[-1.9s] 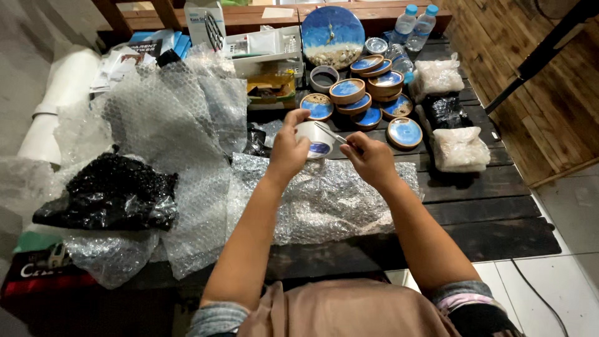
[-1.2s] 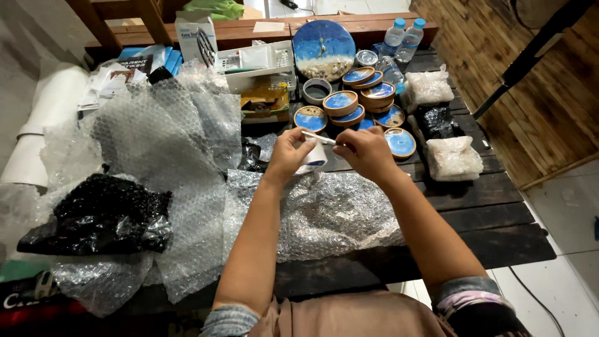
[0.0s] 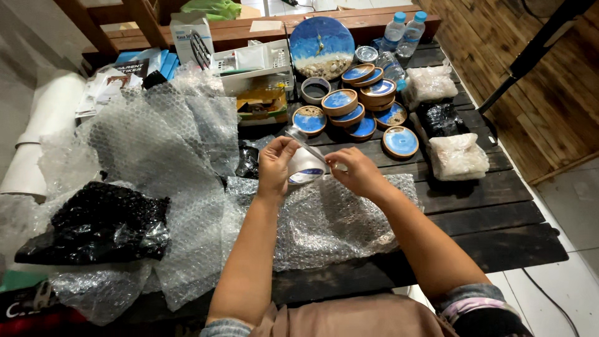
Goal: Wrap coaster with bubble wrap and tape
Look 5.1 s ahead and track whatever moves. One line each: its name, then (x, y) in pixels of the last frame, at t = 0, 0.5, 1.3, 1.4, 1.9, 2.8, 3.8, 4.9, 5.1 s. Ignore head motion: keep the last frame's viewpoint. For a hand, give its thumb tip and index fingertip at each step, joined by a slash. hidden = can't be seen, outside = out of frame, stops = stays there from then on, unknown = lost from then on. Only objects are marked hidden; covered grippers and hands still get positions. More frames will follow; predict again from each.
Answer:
roll of clear tape: (305, 167) (305, 166) (305, 164) (291, 166) (297, 160) (300, 161) (301, 157) (298, 147) (298, 148)
small metal scissors: (317, 154) (319, 151) (392, 168) (421, 127) (347, 155) (344, 154) (362, 153) (346, 154) (333, 147)
left hand: (297, 140)/(296, 145) (296, 139)/(297, 141) (303, 149)/(300, 151) (280, 139)/(282, 141) (301, 135)/(299, 132) (308, 134)/(302, 134) (295, 122)/(295, 133) (282, 110)/(291, 114) (290, 118)/(296, 123)
right hand: (333, 171)/(326, 161) (338, 167)/(333, 157) (384, 174)/(381, 170) (398, 163)/(401, 154) (367, 186)/(371, 169) (365, 175)/(365, 161) (379, 178)/(385, 161) (377, 168)/(374, 161) (357, 163)/(354, 155)

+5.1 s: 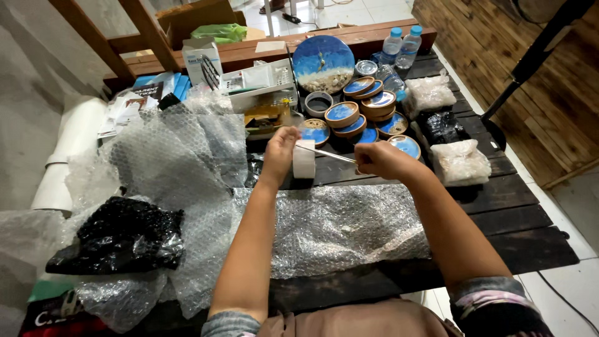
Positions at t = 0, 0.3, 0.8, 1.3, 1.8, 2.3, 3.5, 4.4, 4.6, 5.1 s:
roll of clear tape: (303, 159) (309, 157) (309, 152) (304, 152) (302, 160) (304, 143) (306, 158) (313, 166) (312, 160) (312, 160)
small metal scissors: (337, 157) (338, 155) (336, 153) (335, 156) (338, 160) (334, 147) (345, 165) (342, 172) stops
left hand: (295, 132)/(301, 136) (315, 156)/(307, 153) (318, 165)/(315, 151) (322, 170)/(316, 157) (321, 184)/(315, 167) (316, 168)/(315, 153) (326, 186)/(321, 179) (332, 195)/(328, 190) (326, 191)/(321, 187) (324, 196)/(324, 196)
right hand: (361, 172)/(358, 165) (364, 169)/(361, 163) (359, 167)/(359, 161) (353, 166)/(358, 165) (351, 170)/(360, 167) (351, 167)/(355, 164) (401, 171)/(402, 156) (344, 172)/(343, 165) stops

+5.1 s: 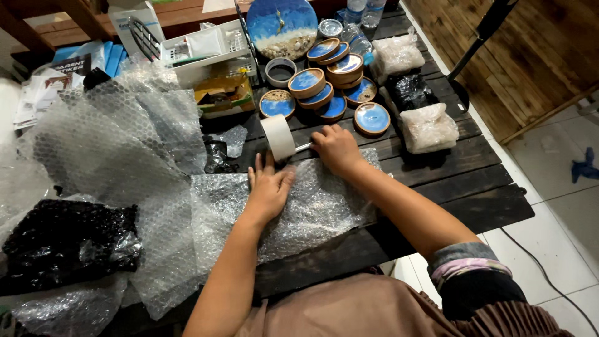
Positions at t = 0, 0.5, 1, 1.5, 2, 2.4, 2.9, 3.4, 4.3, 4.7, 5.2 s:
strip of clear bubble wrap: (294, 208) (294, 208) (294, 208) (294, 208) (294, 208) (294, 208) (294, 208) (295, 203) (310, 202) stops
round wooden coaster with blue top: (372, 118) (369, 115) (337, 126) (309, 158) (316, 164) (293, 189) (295, 201) (297, 200) (314, 194) stops
left hand: (293, 175)/(294, 174) (298, 179)/(295, 175) (301, 174)/(320, 163) (262, 166)/(300, 159) (299, 227)/(315, 212) (274, 233)/(286, 214) (271, 220)/(276, 215) (298, 219)/(293, 203) (312, 226)/(314, 215) (324, 230)/(323, 214) (359, 226)/(368, 215)
right hand: (313, 147)/(316, 139) (349, 124)/(379, 102) (324, 156)/(355, 101) (313, 156)/(309, 143) (328, 154)/(321, 153) (304, 193)/(295, 189) (305, 214)/(294, 187) (366, 188)/(382, 185) (391, 152)/(396, 153) (390, 173)/(397, 160) (390, 155)/(390, 153)

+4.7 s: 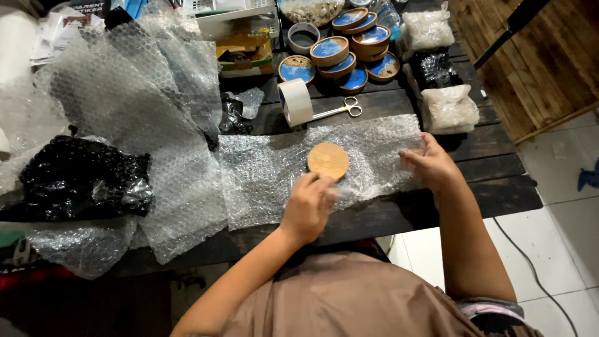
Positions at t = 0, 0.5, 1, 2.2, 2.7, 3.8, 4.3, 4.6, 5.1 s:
strip of clear bubble wrap: (320, 174) (318, 173) (321, 169) (297, 170) (295, 170) (294, 166) stops
left hand: (334, 197)/(334, 182) (369, 196)/(378, 188) (318, 162)/(332, 150) (277, 154)/(288, 144) (285, 145)/(305, 144) (302, 162)/(310, 154) (310, 172)/(315, 160) (306, 171)/(310, 163) (307, 169)/(311, 162)
right hand: (403, 151)/(412, 139) (405, 134)/(406, 133) (391, 111)/(391, 117) (340, 158)/(327, 149) (316, 203)/(321, 185) (320, 181)/(314, 148) (329, 164)/(324, 141) (349, 155)/(342, 153) (344, 196)/(345, 191)

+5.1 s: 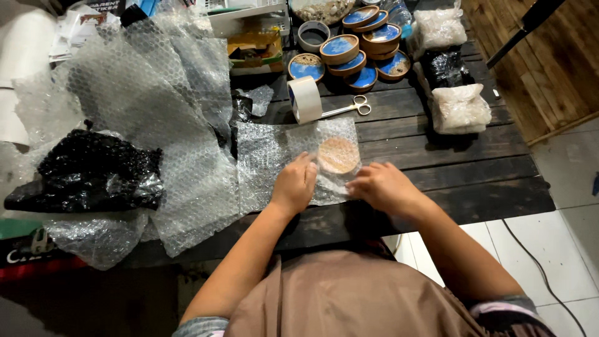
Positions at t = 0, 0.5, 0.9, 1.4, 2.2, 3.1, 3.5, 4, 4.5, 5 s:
strip of clear bubble wrap: (300, 161) (298, 160) (297, 160) (298, 159) (291, 162) (290, 164) (282, 149) (270, 153) (274, 167) (275, 168)
round wooden coaster with blue top: (338, 155) (333, 154) (334, 154) (335, 154) (310, 151) (304, 159) (286, 144) (272, 159) (275, 167) (275, 167)
left hand: (314, 165)/(318, 159) (308, 166)/(312, 173) (326, 186)/(317, 190) (327, 178)/(323, 164) (276, 157)/(289, 149) (303, 171)/(292, 150) (265, 151)/(270, 135) (232, 207)/(248, 197) (247, 181)/(261, 174) (244, 188)/(271, 178)
right hand: (350, 193)/(352, 189) (339, 187)/(345, 168) (342, 181)/(331, 156) (345, 156)/(358, 156) (312, 165)/(314, 149) (316, 156)/(325, 154) (287, 160)/(295, 141) (267, 182)/(263, 167) (290, 182)/(300, 158) (284, 168)/(293, 152)

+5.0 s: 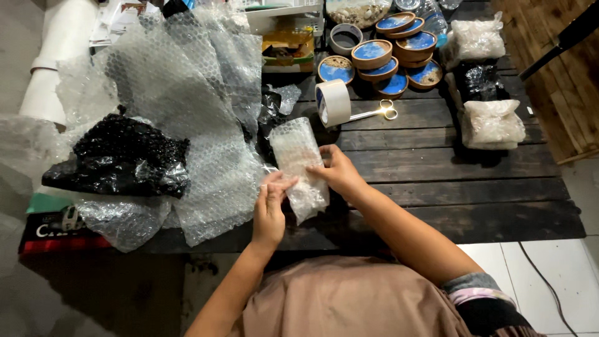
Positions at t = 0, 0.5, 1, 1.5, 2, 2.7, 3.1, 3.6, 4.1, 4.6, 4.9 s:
strip of clear bubble wrap: (299, 168) (309, 152) (318, 152) (318, 154) (313, 159) (311, 165) (309, 163) (310, 163) (310, 158) (341, 116) (332, 121)
round wooden coaster with blue top: (300, 168) (310, 155) (318, 156) (318, 157) (315, 162) (313, 167) (311, 165) (312, 166) (312, 161) (341, 122) (336, 127)
left hand: (269, 185)/(296, 178) (277, 172)/(294, 163) (283, 166)/(266, 150) (315, 145)/(296, 129) (310, 146)/(287, 131) (302, 147)/(295, 140) (298, 143)/(294, 140) (294, 142)/(294, 143) (291, 139)/(293, 135) (326, 107)/(319, 101) (318, 120)/(312, 109)
right hand: (308, 169)/(317, 154) (322, 152)/(324, 142) (329, 148)/(330, 138) (330, 150)/(330, 140) (330, 143)/(329, 131) (353, 79)/(352, 71) (342, 111)/(341, 95) (355, 113)/(355, 104) (339, 149)/(316, 153) (352, 107)/(364, 90) (357, 131)/(365, 109)

